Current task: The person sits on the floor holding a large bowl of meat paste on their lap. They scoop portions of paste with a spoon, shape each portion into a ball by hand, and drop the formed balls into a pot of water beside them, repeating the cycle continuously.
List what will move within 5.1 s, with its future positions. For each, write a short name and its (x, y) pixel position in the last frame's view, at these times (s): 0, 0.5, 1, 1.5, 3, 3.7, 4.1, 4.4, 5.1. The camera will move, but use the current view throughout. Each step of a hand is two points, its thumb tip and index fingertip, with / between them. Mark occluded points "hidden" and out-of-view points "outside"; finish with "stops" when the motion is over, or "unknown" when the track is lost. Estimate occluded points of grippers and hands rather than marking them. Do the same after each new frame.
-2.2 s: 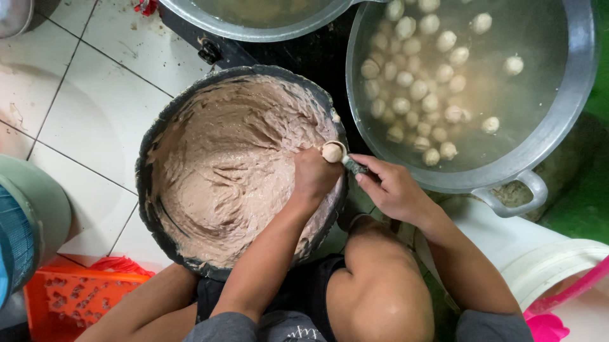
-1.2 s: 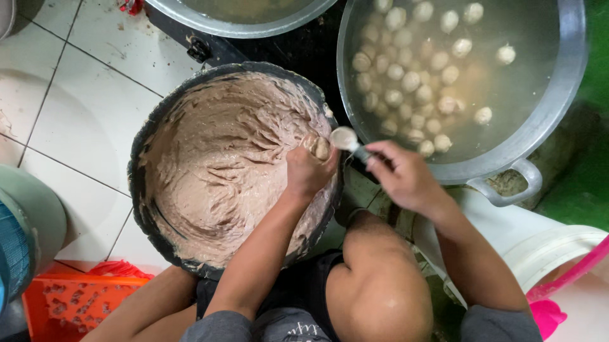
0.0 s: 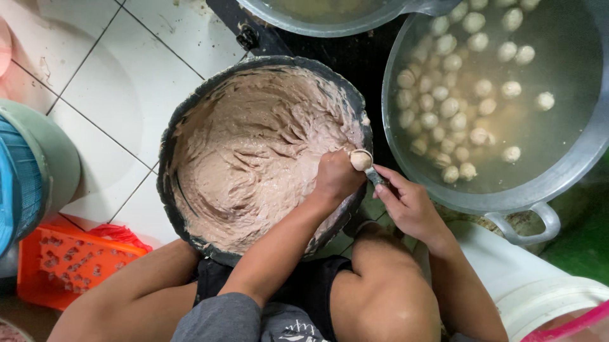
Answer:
metal spoon with dark handle: (373, 175) (462, 112) (379, 170) (481, 104) (485, 111) (393, 149) (485, 112) (373, 175) (491, 144)
meatball: (360, 160) (457, 92) hidden hidden hidden hidden hidden hidden hidden
meatball: hidden hidden (359, 157) (481, 84) hidden hidden hidden hidden hidden
meatball: hidden hidden hidden hidden hidden (383, 131) (475, 89) hidden hidden
meatball: hidden hidden hidden hidden hidden hidden hidden (350, 161) (491, 125)
left hand: (366, 162)/(361, 158) (357, 157)/(344, 149) (370, 159)/(362, 156) (335, 104)/(305, 86) (353, 149)/(345, 143) (344, 159)/(327, 152) (350, 154)/(339, 152) (364, 163)/(351, 157) (349, 165)/(337, 153)
right hand: (379, 188)/(376, 166) (457, 130)/(471, 104) (385, 187)/(382, 159) (467, 119)/(485, 92) (471, 128)/(482, 108) (404, 163)/(401, 143) (473, 131)/(478, 114) (383, 189)/(378, 166) (480, 158)/(497, 141)

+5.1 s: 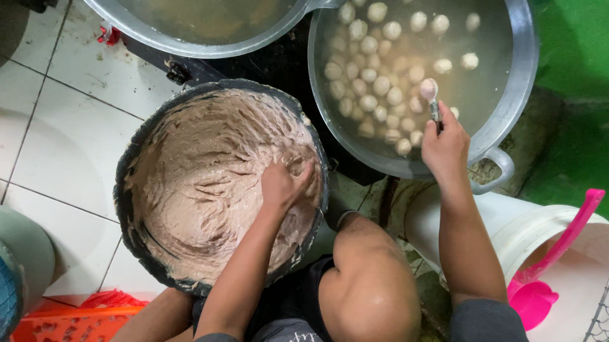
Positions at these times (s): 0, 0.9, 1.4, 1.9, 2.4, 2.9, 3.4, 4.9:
metal spoon with dark handle: (434, 106) (340, 178) (384, 151) (338, 177) (448, 120) (349, 171) (363, 148) (385, 151)
meatball: hidden hidden (306, 169) (323, 167) hidden hidden hidden hidden
meatball: hidden hidden hidden hidden hidden (310, 172) (350, 133) hidden
left hand: (311, 164)/(297, 156) (321, 168)/(316, 161) (319, 164)/(310, 165) (314, 172)/(303, 165) (290, 167)/(273, 165) (323, 165)/(310, 167) (311, 166)/(294, 164) (320, 161)/(312, 163)
right hand: (428, 122)/(439, 102) (354, 186)/(343, 171) (386, 166)/(382, 146) (352, 184)/(341, 170) (444, 132)/(459, 114) (362, 183)/(355, 166) (366, 161)/(363, 140) (391, 163)/(387, 146)

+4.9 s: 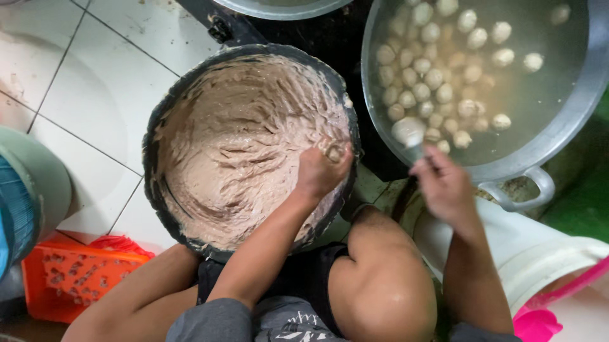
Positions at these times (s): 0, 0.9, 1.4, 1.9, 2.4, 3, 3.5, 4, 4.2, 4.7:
metal spoon with dark handle: (419, 149) (483, 73) (397, 129) (380, 136) (416, 117) (405, 113) (405, 123) (358, 152) (423, 91) (476, 63)
meatball: hidden hidden (335, 140) (366, 119) hidden hidden hidden hidden hidden hidden
meatball: hidden hidden hidden hidden (329, 139) (394, 94) hidden hidden hidden hidden
meatball: hidden hidden hidden hidden hidden hidden (328, 145) (344, 138) (416, 69) hidden
left hand: (348, 148)/(339, 148) (266, 120)/(247, 124) (351, 133)/(339, 133) (339, 138)/(328, 133) (344, 133)/(336, 132) (337, 137)/(322, 130) (343, 137)/(334, 138) (340, 143)/(329, 129) (333, 143)/(323, 124) (340, 137)/(337, 133)
right hand: (423, 163)/(421, 144) (474, 86)/(493, 61) (410, 141)/(406, 127) (391, 149)/(386, 127) (421, 134)/(421, 112) (409, 129)/(412, 105) (415, 137)/(414, 114) (373, 164)/(363, 143) (420, 110)/(426, 84) (462, 86)/(469, 75)

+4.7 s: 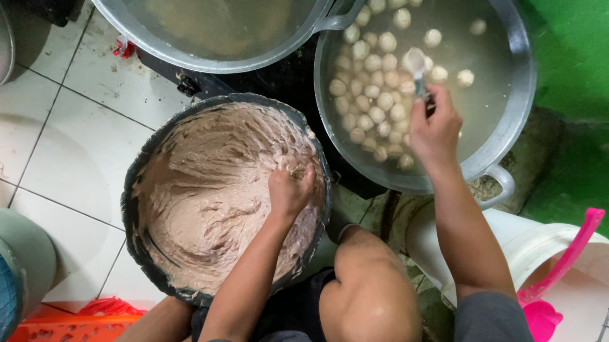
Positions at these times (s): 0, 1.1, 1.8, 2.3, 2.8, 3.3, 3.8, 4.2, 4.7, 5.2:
metal spoon with dark handle: (419, 84) (394, 81) (358, 129) (357, 150) (338, 157) (426, 74) (335, 171) (372, 118) (353, 154) (336, 167)
meatball: hidden hidden hidden (308, 170) (322, 145) hidden hidden hidden hidden hidden
meatball: hidden hidden hidden hidden hidden hidden (311, 166) (359, 105) hidden hidden
meatball: hidden hidden hidden hidden hidden hidden hidden hidden (304, 167) (319, 156)
left hand: (312, 166)/(309, 162) (312, 167)/(305, 162) (313, 165)/(301, 161) (321, 162)/(314, 162) (285, 174)/(266, 169) (266, 178)/(250, 183) (322, 164)/(312, 162) (310, 162)/(291, 167) (317, 158)/(307, 158) (311, 166)/(297, 157)
right hand: (412, 104)/(416, 95) (391, 98)/(393, 82) (370, 144)/(366, 124) (371, 159)/(363, 136) (351, 164)/(340, 148) (423, 86)/(432, 64) (347, 183)/(336, 161) (380, 137)/(377, 115) (365, 163)/(357, 144) (350, 176)/(337, 157)

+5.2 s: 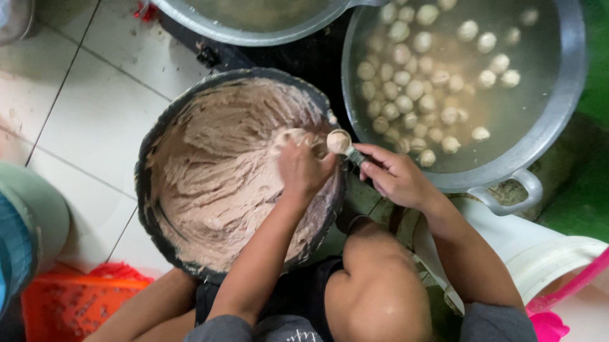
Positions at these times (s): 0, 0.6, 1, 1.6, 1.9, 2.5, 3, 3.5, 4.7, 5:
metal spoon with dark handle: (354, 155) (392, 126) (347, 165) (415, 82) (350, 161) (461, 77) (352, 182) (463, 137) (462, 155) (365, 184)
meatball: hidden hidden hidden hidden (329, 152) (448, 57) hidden hidden hidden hidden
meatball: hidden hidden hidden hidden hidden hidden (335, 169) (454, 121) hidden hidden
left hand: (327, 152)/(314, 141) (337, 145)/(327, 151) (339, 156)/(334, 148) (332, 146)/(327, 146) (338, 153)/(332, 152) (331, 151)/(325, 147) (340, 169)/(337, 166) (325, 169)/(314, 164) (332, 166)/(327, 162) (346, 172)/(336, 170)
right hand: (368, 166)/(356, 145) (401, 139)/(396, 122) (361, 173)/(347, 158) (413, 101)/(417, 95) (360, 172)/(356, 156) (456, 92)/(461, 80) (361, 191)/(355, 176) (463, 150)/(471, 132) (457, 169)/(464, 145) (378, 198)/(372, 172)

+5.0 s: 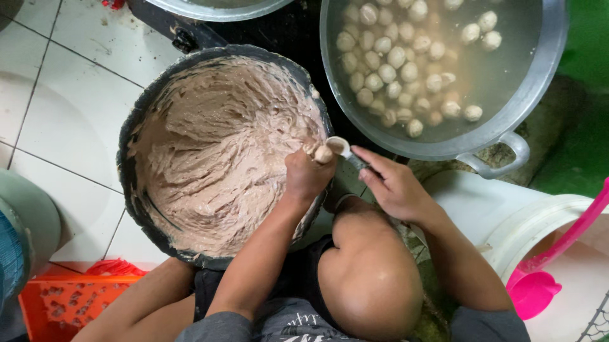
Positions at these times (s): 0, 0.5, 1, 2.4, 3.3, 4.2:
metal spoon with dark handle: (353, 159) (411, 135) (413, 130) (344, 164) (440, 96) (441, 91)
meatball: (324, 153) (397, 117) hidden hidden hidden hidden
left hand: (334, 150)/(324, 148) (317, 153)/(311, 136) (328, 144)/(320, 144) (339, 154)/(330, 153) (321, 134)/(310, 135) (318, 137)/(301, 133)
right hand: (366, 172)/(359, 147) (411, 150)/(411, 127) (414, 147)/(415, 132) (354, 176)/(345, 154) (435, 117)/(436, 107) (436, 107)/(446, 82)

